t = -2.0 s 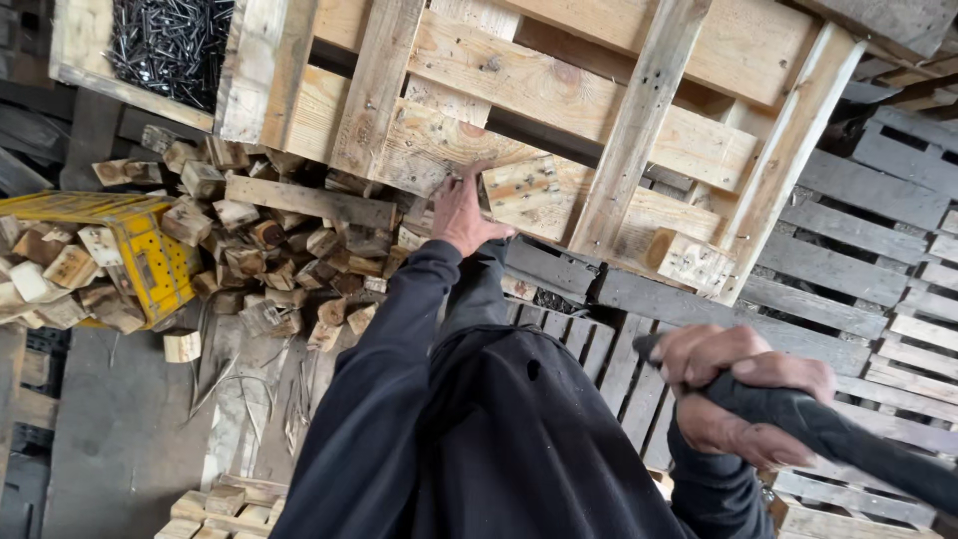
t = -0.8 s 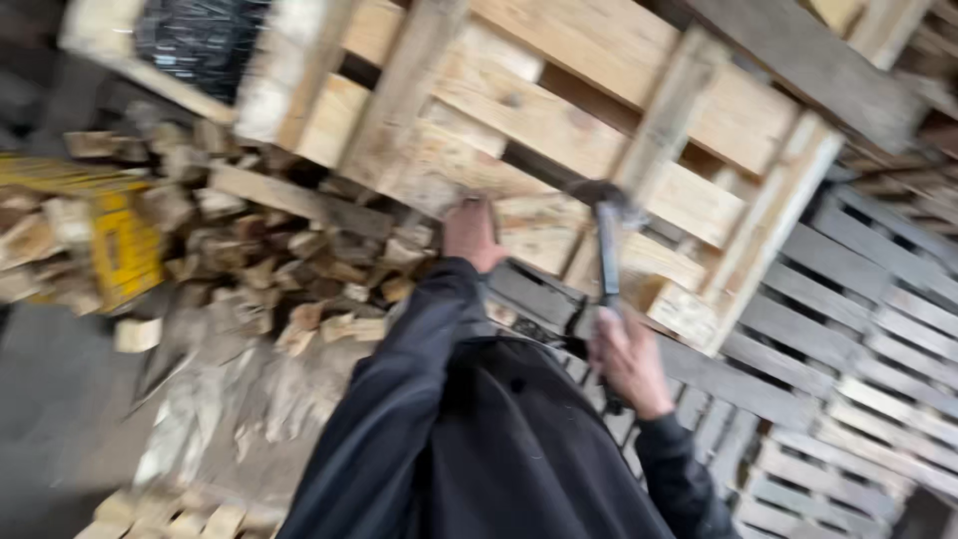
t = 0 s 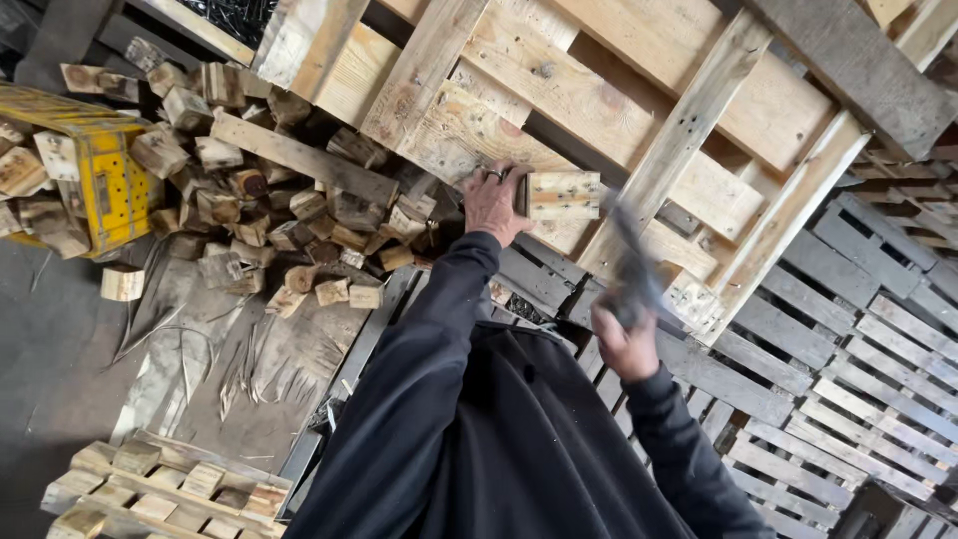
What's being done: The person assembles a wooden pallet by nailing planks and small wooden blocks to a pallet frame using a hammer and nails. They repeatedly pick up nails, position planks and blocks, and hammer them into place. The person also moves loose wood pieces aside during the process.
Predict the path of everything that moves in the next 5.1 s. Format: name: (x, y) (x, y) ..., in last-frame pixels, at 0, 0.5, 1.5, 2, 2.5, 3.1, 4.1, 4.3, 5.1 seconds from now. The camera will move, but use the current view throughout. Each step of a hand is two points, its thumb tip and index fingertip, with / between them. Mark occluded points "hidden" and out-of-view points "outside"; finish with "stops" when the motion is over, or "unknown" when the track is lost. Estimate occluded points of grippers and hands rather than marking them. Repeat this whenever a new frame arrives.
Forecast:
claw hammer with black grip: (630, 277) (605, 274) (620, 264) (657, 212) (643, 154) (636, 164) (632, 162) (645, 157) (577, 264)
small wooden block: (561, 195) (567, 194) (573, 206) (527, 202) (451, 155) (442, 166) stops
small wooden block: hidden hidden hidden hidden hidden outside (570, 142) (545, 173) (556, 202)
left hand: (535, 226)/(527, 169) (541, 227)/(532, 166) (551, 243)/(543, 156) (542, 159)/(535, 193) (424, 190)/(477, 147) (695, 13)/outside (533, 101)/(564, 157) (537, 164)/(517, 180) (548, 147)/(537, 158)
right hand: (591, 303)/(591, 293) (587, 303)/(592, 304) (606, 296)/(596, 311) (633, 239)/(632, 256) (631, 210)/(655, 205) (629, 217)/(657, 208) (624, 219)/(651, 210) (638, 210)/(661, 204) (563, 300)/(563, 313)

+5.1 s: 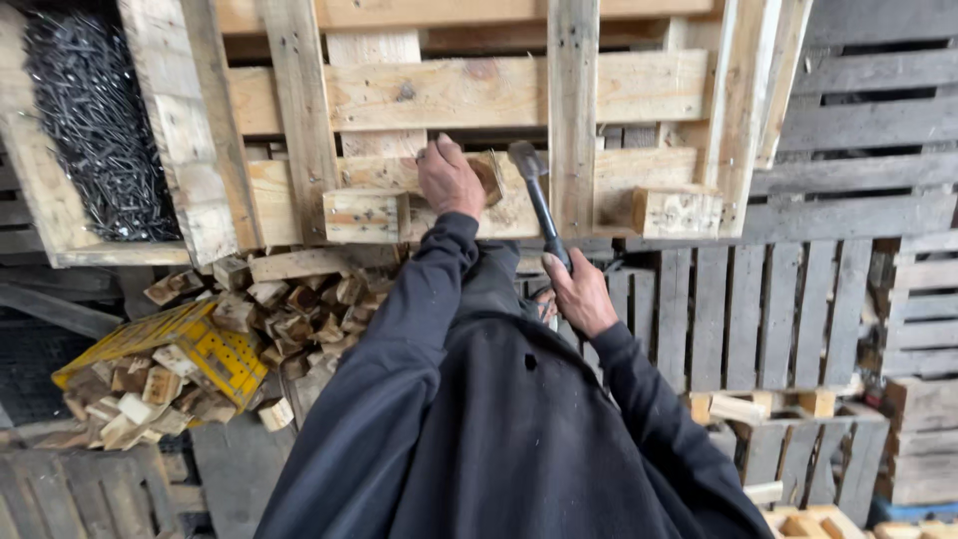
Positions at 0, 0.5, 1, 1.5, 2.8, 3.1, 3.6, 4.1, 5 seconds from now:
claw hammer with black grip: (543, 217) (557, 204) (573, 188) (576, 226) (552, 213) (556, 216) (588, 239) (585, 234) (555, 254)
small wooden block: (479, 180) (478, 175) (479, 177) (482, 176) (480, 175) (481, 180) (498, 235) (488, 217) (496, 214)
left hand: (444, 133)/(447, 146) (445, 132)/(444, 138) (449, 136)/(453, 149) (446, 131)/(450, 146) (448, 131)/(442, 137) (455, 138)/(452, 149) (508, 236)/(453, 196) (495, 238)/(469, 181) (498, 234)/(471, 186)
right hand: (547, 260)/(558, 269) (561, 260)/(574, 262) (571, 253)/(577, 255) (562, 287)/(566, 294) (552, 266)/(553, 275) (551, 262)/(554, 274) (579, 266)/(588, 277) (578, 267)/(584, 278) (558, 298)/(567, 299)

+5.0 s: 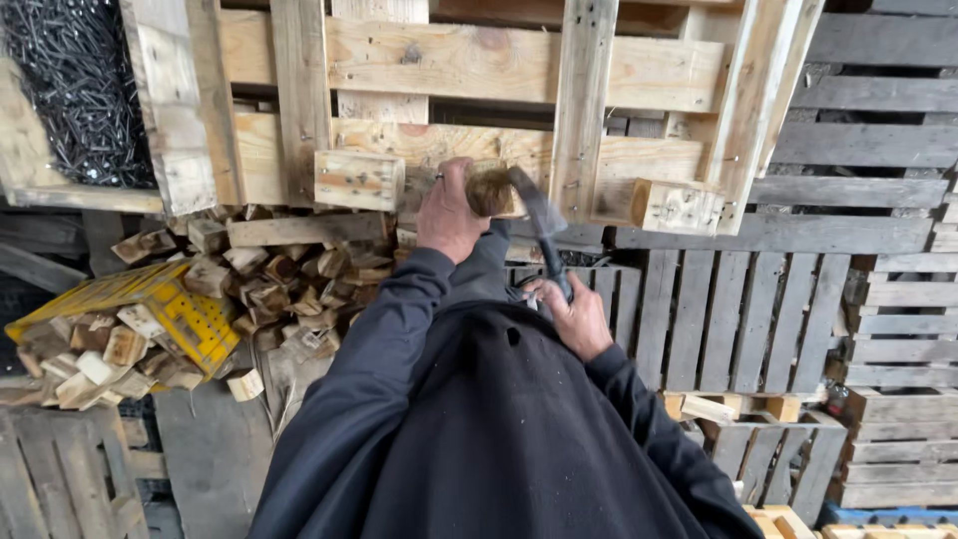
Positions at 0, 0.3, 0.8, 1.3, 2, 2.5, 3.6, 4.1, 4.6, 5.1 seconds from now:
claw hammer with black grip: (546, 240) (585, 246) (618, 262) (582, 245) (643, 225) (584, 212) (561, 225) (663, 310) (718, 155) (706, 76)
small wooden block: (491, 192) (491, 189) (491, 189) (490, 188) (489, 180) (498, 170) (501, 172) (523, 197) stops
left hand: (490, 214)/(467, 161) (490, 220)/(467, 163) (493, 219)/(468, 163) (491, 217)/(464, 163) (504, 207)/(457, 155) (506, 197)/(450, 150) (507, 203)/(468, 150) (505, 221)/(504, 163) (420, 204)/(387, 138) (426, 212)/(384, 119)
right hand: (546, 284)/(554, 286) (555, 299)/(559, 292) (573, 308)/(570, 305) (559, 297)/(556, 302) (615, 286)/(606, 292) (578, 270)/(579, 279) (563, 267)/(569, 282) (646, 354)/(637, 364) (713, 224)/(737, 230) (688, 143)/(714, 108)

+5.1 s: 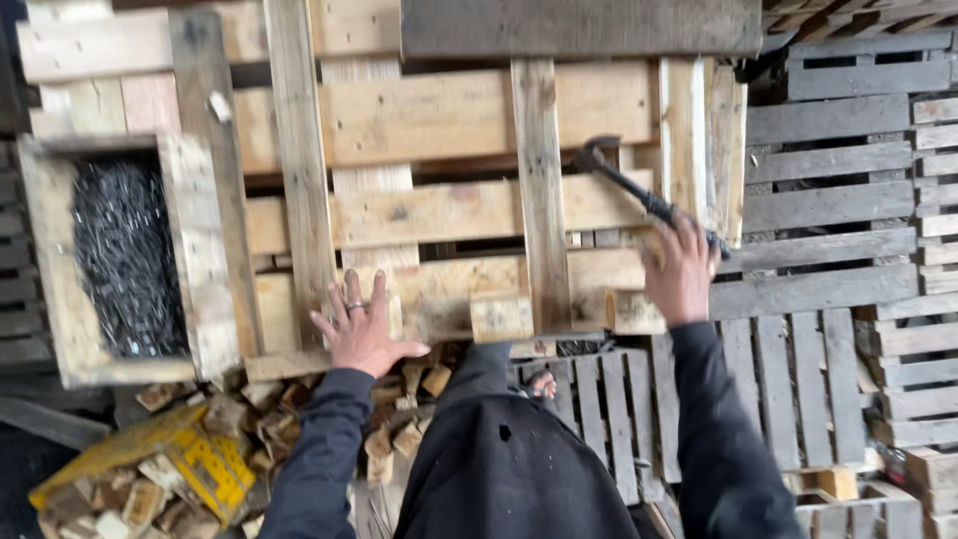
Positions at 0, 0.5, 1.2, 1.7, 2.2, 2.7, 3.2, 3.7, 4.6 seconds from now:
claw hammer with black grip: (644, 195) (638, 226) stops
weathered grey plank: (581, 27) (582, 26) (575, 92) (546, 320) (548, 338) (557, 345) (587, 348) (577, 340) (593, 333)
left hand: (421, 340)/(377, 266) (514, 97)/(510, 8) (474, 163)/(464, 80) (435, 370)/(422, 287) (465, 383)/(436, 283) (636, 353)/(639, 268) (626, 359)/(645, 284) (617, 356)/(645, 285) (635, 366)/(652, 289)
right hand: (641, 251)/(655, 221) (635, 299)/(641, 294) (632, 299)/(642, 285) (730, 299)/(723, 285) (675, 334)/(681, 308) (650, 324)/(654, 285) (642, 340)/(646, 293) (632, 345)/(636, 293) (749, 368)/(734, 357)

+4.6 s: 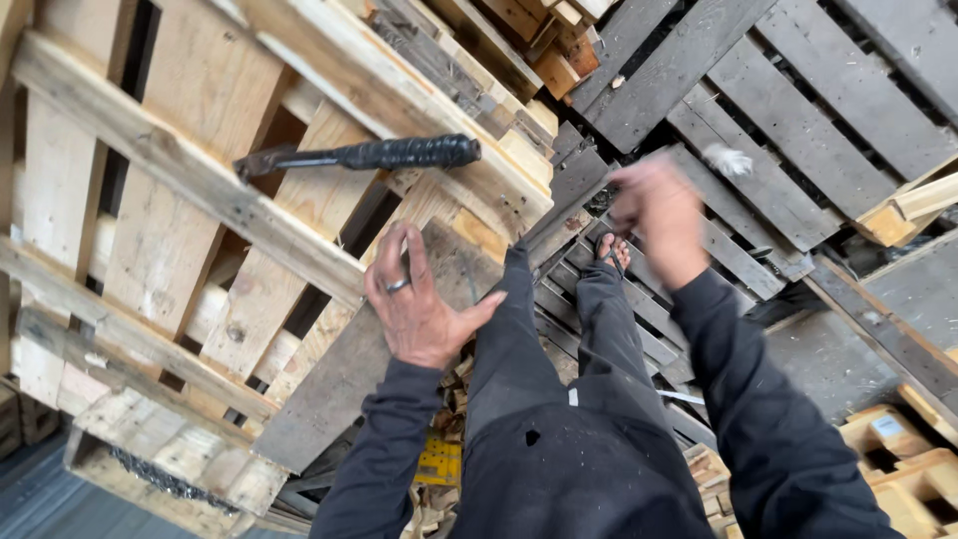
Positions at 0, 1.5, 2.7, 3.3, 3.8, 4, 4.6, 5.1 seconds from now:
claw hammer with black grip: (356, 156) (356, 156) (356, 156) (356, 156) (356, 156) (356, 156) (298, 127) (334, 117)
weathered grey plank: (359, 359) (362, 341) (349, 362) (334, 381) (334, 381) (335, 365) (345, 342) (359, 329)
left hand: (503, 296)/(409, 228) (492, 296)/(476, 251) (423, 214)/(416, 197) (471, 278)/(391, 238) (498, 295)/(426, 278) (480, 286)/(390, 233) (478, 284)/(399, 220) (477, 280)/(401, 221)
right hand: (652, 180)/(625, 180) (521, 260)/(457, 215) (512, 243)/(522, 227) (504, 231)/(519, 224) (510, 220)/(523, 210) (501, 223)/(513, 214) (361, 138)/(342, 100) (423, 135)/(420, 83)

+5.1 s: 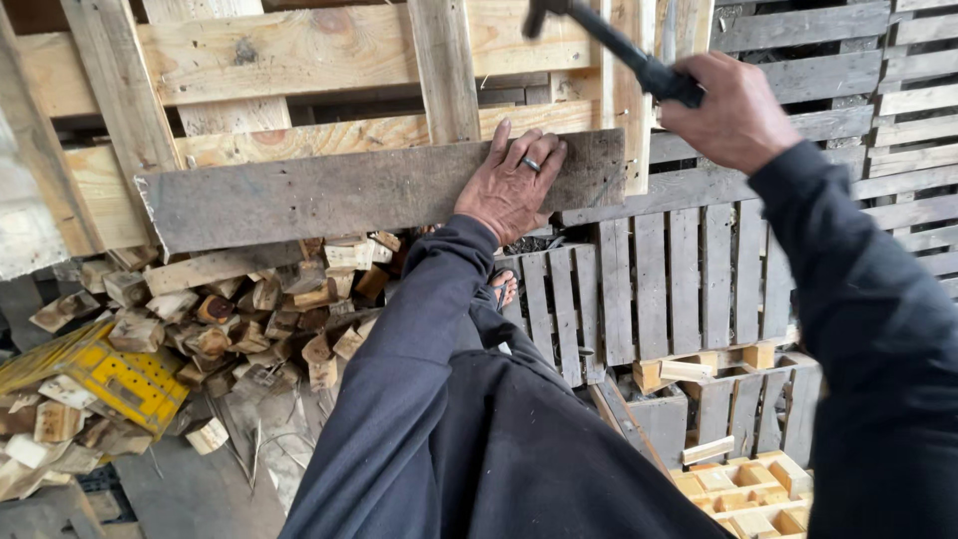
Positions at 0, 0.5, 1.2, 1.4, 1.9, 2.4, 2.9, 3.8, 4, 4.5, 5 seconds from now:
claw hammer with black grip: (617, 45) (607, 130) (552, 112) (527, 132) (379, 215) (314, 160) (277, 147) outside outside (131, 95) (645, 287)
weathered grey plank: (382, 190) (376, 192) (400, 150) (451, 149) stops
handful of nails: hidden hidden hidden hidden hidden outside outside outside outside outside (484, 221)
left hand: (545, 225)/(559, 141) (542, 227)/(556, 143) (534, 180)/(542, 104) (279, 137)/(244, 108) outside outside outside outside outside outside (475, 189)/(508, 199)
right hand: (666, 110)/(677, 84) (666, 155)/(670, 128) (529, 167)/(539, 177) (514, 190)/(522, 191) (413, 272)/(414, 255) (349, 221)/(357, 207) (313, 208)/(322, 193) (45, 202)/(76, 178) (50, 195)/(82, 179) (199, 185)/(204, 154) (586, 333)/(597, 323)

